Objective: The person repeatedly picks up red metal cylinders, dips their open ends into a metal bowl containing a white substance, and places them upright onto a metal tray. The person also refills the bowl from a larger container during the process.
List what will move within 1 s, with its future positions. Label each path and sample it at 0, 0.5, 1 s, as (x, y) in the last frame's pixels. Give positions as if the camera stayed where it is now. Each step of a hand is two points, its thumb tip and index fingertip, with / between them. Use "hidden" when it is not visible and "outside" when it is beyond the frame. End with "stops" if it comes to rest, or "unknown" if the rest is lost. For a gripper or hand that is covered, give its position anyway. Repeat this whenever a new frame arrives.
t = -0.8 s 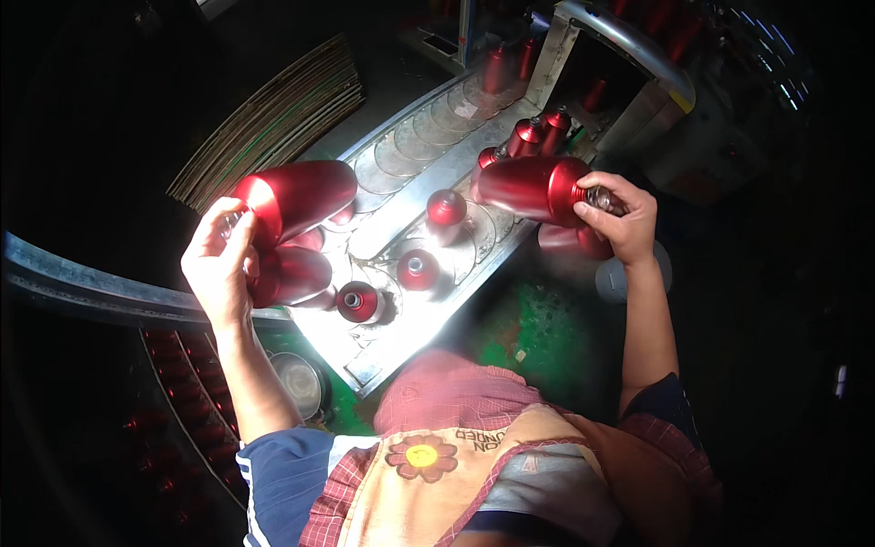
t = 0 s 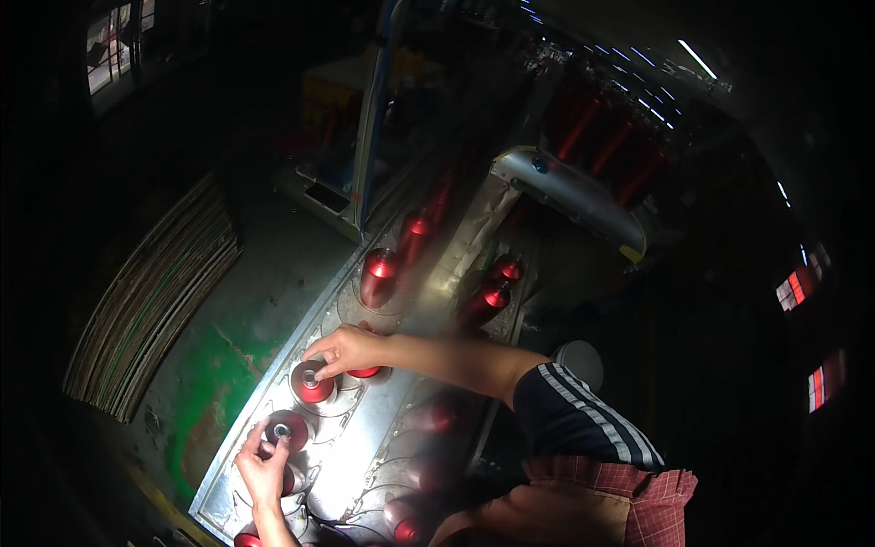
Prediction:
red metal cylinder: (284, 479) (267, 473) (267, 473)
red metal cylinder: (313, 383) (335, 378) (335, 378)
red metal cylinder: (362, 364) (362, 320) (362, 320)
left hand: (279, 440)/(267, 422) (227, 499)/(222, 483) outside
right hand: (320, 371)/(305, 357) (362, 361)/(353, 339) outside

